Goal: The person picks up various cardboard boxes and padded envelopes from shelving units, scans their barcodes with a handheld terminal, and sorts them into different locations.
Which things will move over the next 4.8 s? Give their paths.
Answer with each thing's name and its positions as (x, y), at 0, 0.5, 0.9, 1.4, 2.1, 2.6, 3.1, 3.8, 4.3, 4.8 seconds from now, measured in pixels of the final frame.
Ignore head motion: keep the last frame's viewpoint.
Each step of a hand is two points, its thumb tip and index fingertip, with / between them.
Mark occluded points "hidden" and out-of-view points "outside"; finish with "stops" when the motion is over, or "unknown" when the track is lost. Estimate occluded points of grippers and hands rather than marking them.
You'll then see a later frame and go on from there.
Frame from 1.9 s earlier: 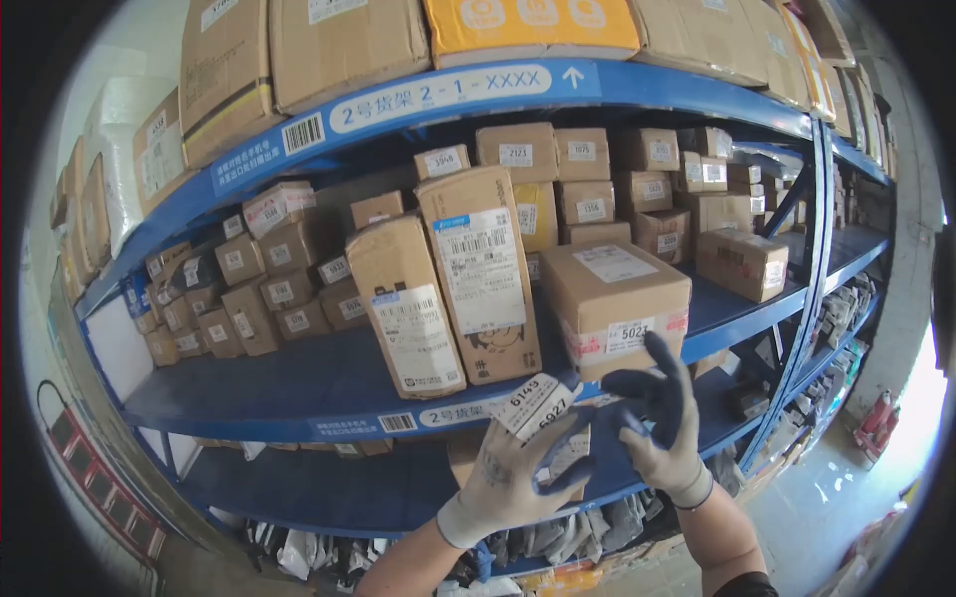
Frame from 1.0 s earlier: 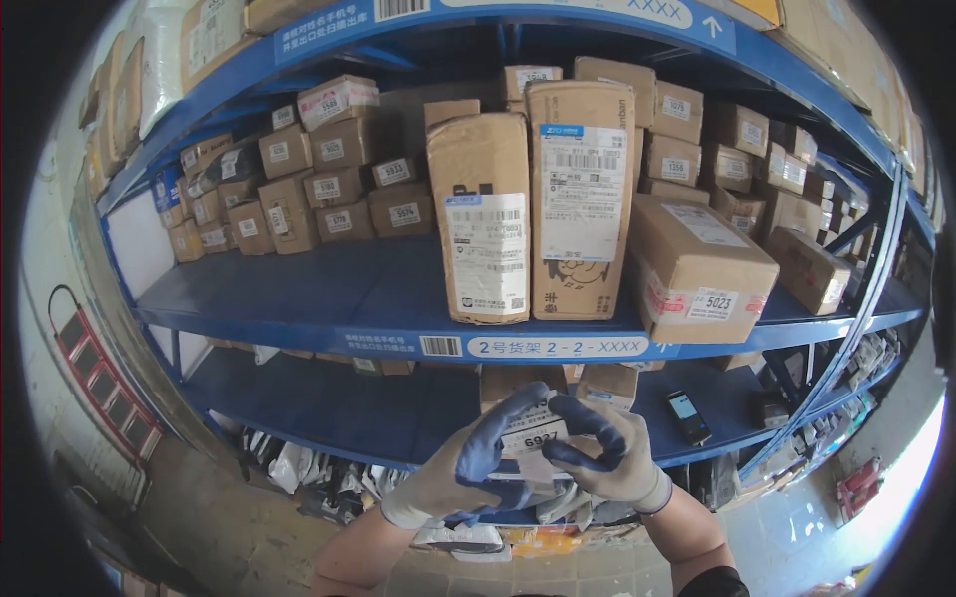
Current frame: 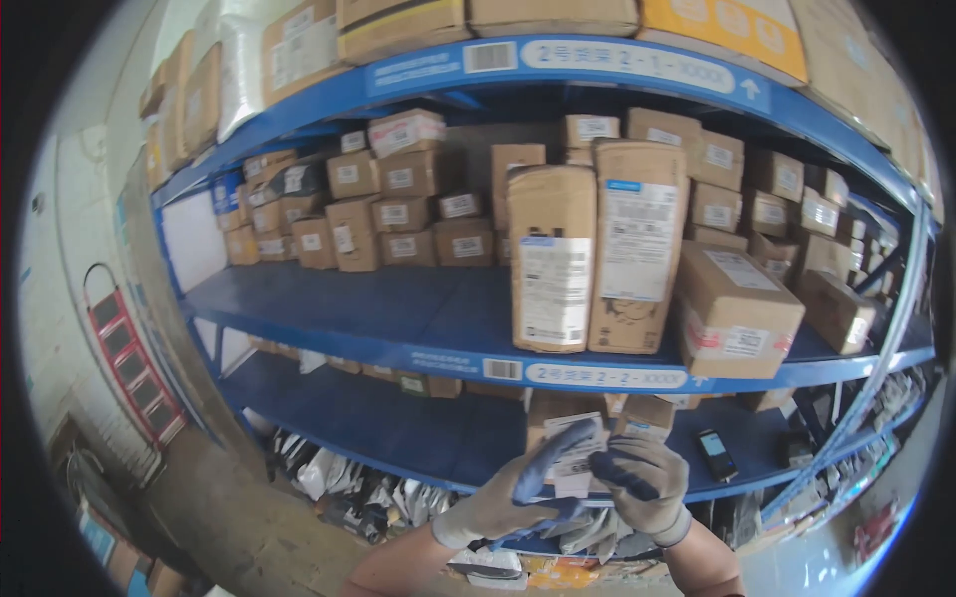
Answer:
strip of white number labels: (574, 454) (496, 403) (464, 409) (469, 407) (468, 406) (429, 410) (426, 397) (402, 382) (437, 476) hidden
tall cardboard box with cartoon print: (636, 246) (636, 246) (636, 247) (635, 248) (633, 272) (640, 290) (607, 314) (604, 304) stops
shorter cardboard box with black lettering: (551, 258) (551, 258) (552, 257) (548, 258) (513, 257) (461, 287) (472, 302) (482, 305) stops
white sticker numbered 6927: (662, 355) (696, 298) (703, 245) hidden hidden hidden hidden (657, 277) (617, 345) (620, 339)
left hand: (585, 509)/(596, 426) (521, 399)/(492, 337) (543, 308)/(504, 274) (544, 303)/(532, 273) (500, 265)/(505, 276) (450, 240)/(456, 265) (468, 251)/(458, 281) (370, 285)/(341, 291) (408, 490)/(391, 438) (422, 510)/(428, 493)
right hand: (610, 479)/(604, 464) (638, 409)/(697, 329) (640, 303)/(675, 253) (638, 290)/(652, 243) (653, 259)/(649, 274) (612, 255)/(632, 256) (559, 276)/(594, 263) (682, 344)/(674, 285) (642, 351)/(637, 331) (599, 387)/(672, 322)

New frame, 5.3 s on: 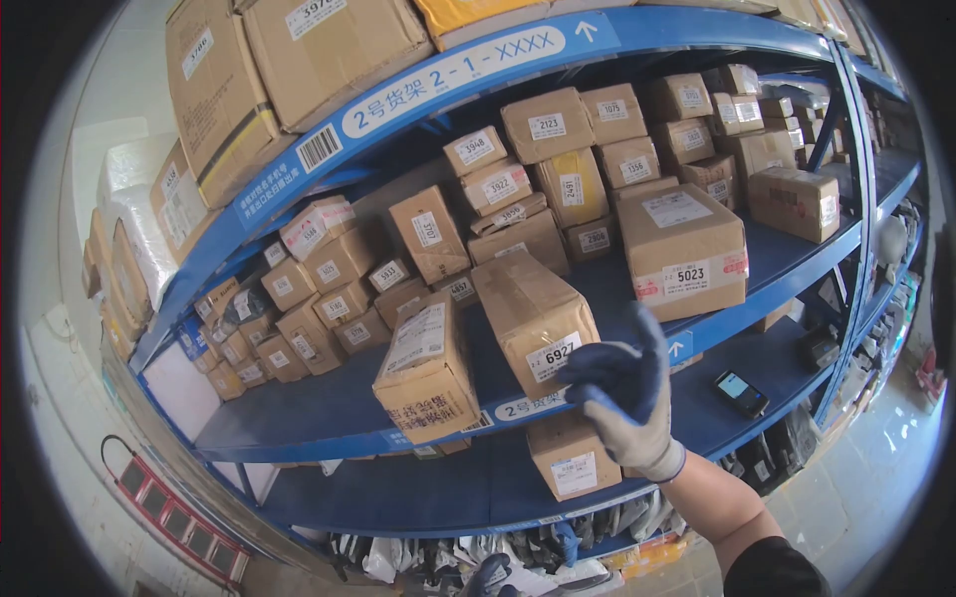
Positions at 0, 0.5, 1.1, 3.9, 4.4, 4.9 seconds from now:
strip of white number labels: hidden hidden (553, 548) hidden hidden (442, 516)
white sticker numbered 6149: hidden hidden (565, 563) hidden hidden (508, 463)
left hand: (499, 557)/(488, 533) (535, 572)/(526, 550) (545, 582)/(538, 526) unknown
right hand: (579, 396)/(635, 305) (611, 422)/(649, 348) (574, 568)/(572, 527) unknown

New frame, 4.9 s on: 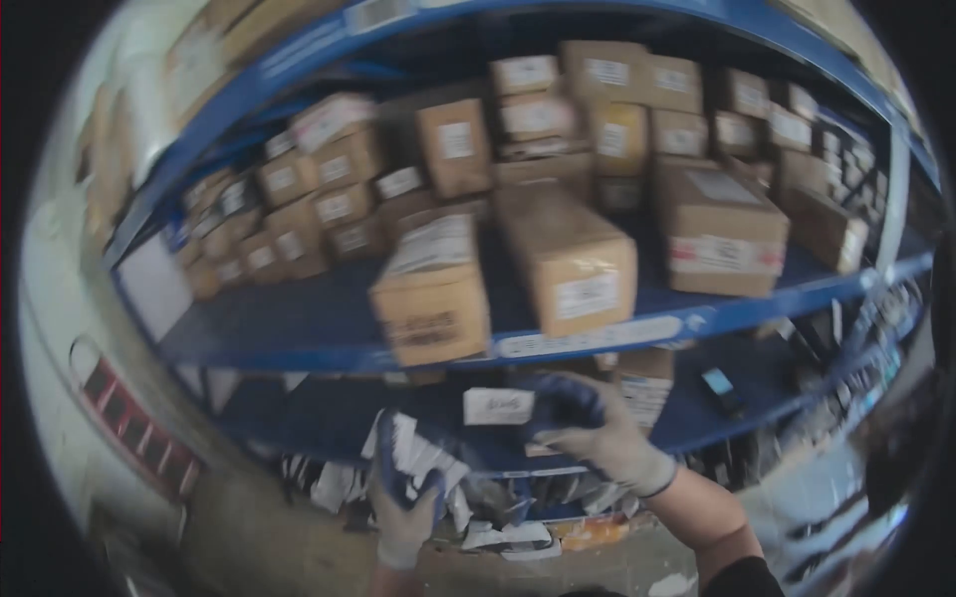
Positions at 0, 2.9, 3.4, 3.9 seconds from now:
strip of white number labels: (421, 455) hidden hidden (571, 526)
white sticker numbered 6149: (497, 406) hidden hidden (372, 320)

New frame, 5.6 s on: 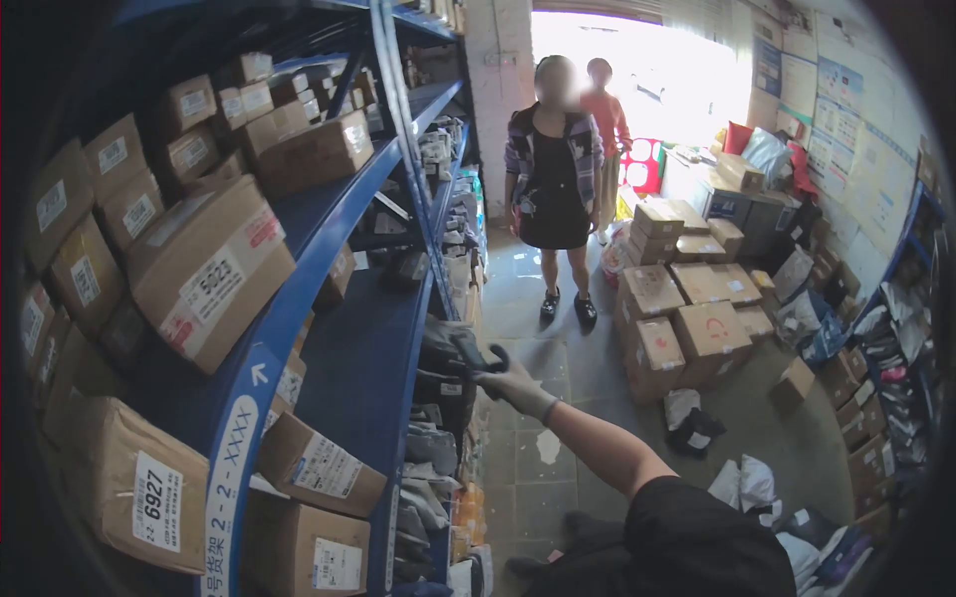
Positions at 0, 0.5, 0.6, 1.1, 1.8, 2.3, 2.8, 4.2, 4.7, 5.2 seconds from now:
black handheld scanner terminal: hidden hidden hidden (747, 408) (772, 370) (758, 377) (728, 421) (703, 432) (693, 428) (707, 422)

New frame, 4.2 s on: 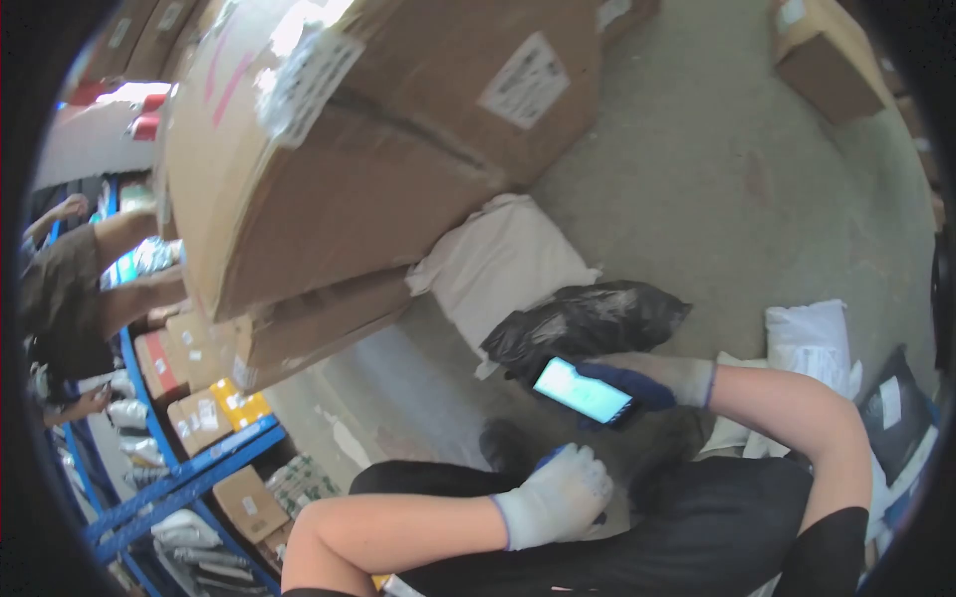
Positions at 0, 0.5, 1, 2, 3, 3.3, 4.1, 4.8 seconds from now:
black handheld scanner terminal: (583, 391) (565, 393) (617, 381) (581, 279) (662, 290) (569, 303) (595, 274) (598, 315)
left hand: (604, 517)/(589, 495) (599, 515)/(581, 488) (615, 500)/(602, 473) (608, 501)/(592, 476) (592, 426)/(542, 453) (527, 408)/(511, 436) (506, 413)/(494, 426) (578, 466)/(587, 393)
right hand: (577, 374)/(564, 386) (557, 358)/(535, 363) (632, 344)/(579, 335) (590, 278)/(558, 275) (710, 292)/(610, 223) (662, 259)/(569, 240) (676, 252)/(635, 229) (642, 262)/(591, 241)

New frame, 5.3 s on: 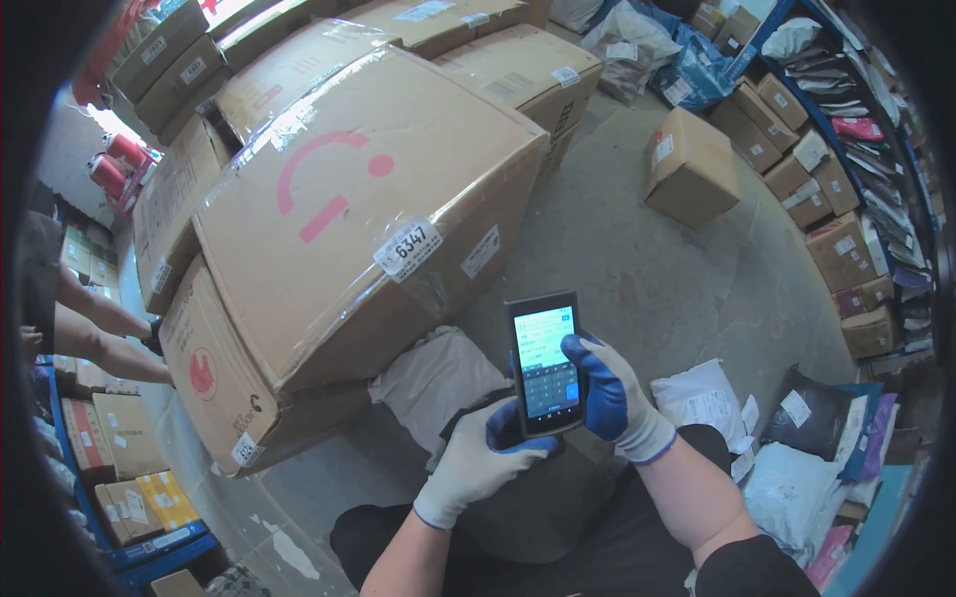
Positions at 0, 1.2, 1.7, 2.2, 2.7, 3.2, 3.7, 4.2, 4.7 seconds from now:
black handheld scanner terminal: (547, 366) (537, 348) (534, 347) (527, 344) (525, 344) (527, 346) (529, 347) (529, 349) (545, 359)
left hand: (560, 435)/(548, 402) (549, 421)/(537, 385) (546, 420)/(537, 389) (538, 419)/(532, 386) (536, 419)/(526, 380) (538, 424)/(528, 384) (540, 425)/(531, 386) (542, 425)/(531, 386) (556, 433)/(548, 396)
right hand: (570, 338)/(533, 336) (530, 377)/(533, 326) (536, 380)/(536, 327) (547, 365)/(536, 327) (548, 365)/(533, 331) (550, 370)/(534, 331) (554, 372)/(535, 332) (557, 366)/(536, 329) (588, 323)/(517, 331)

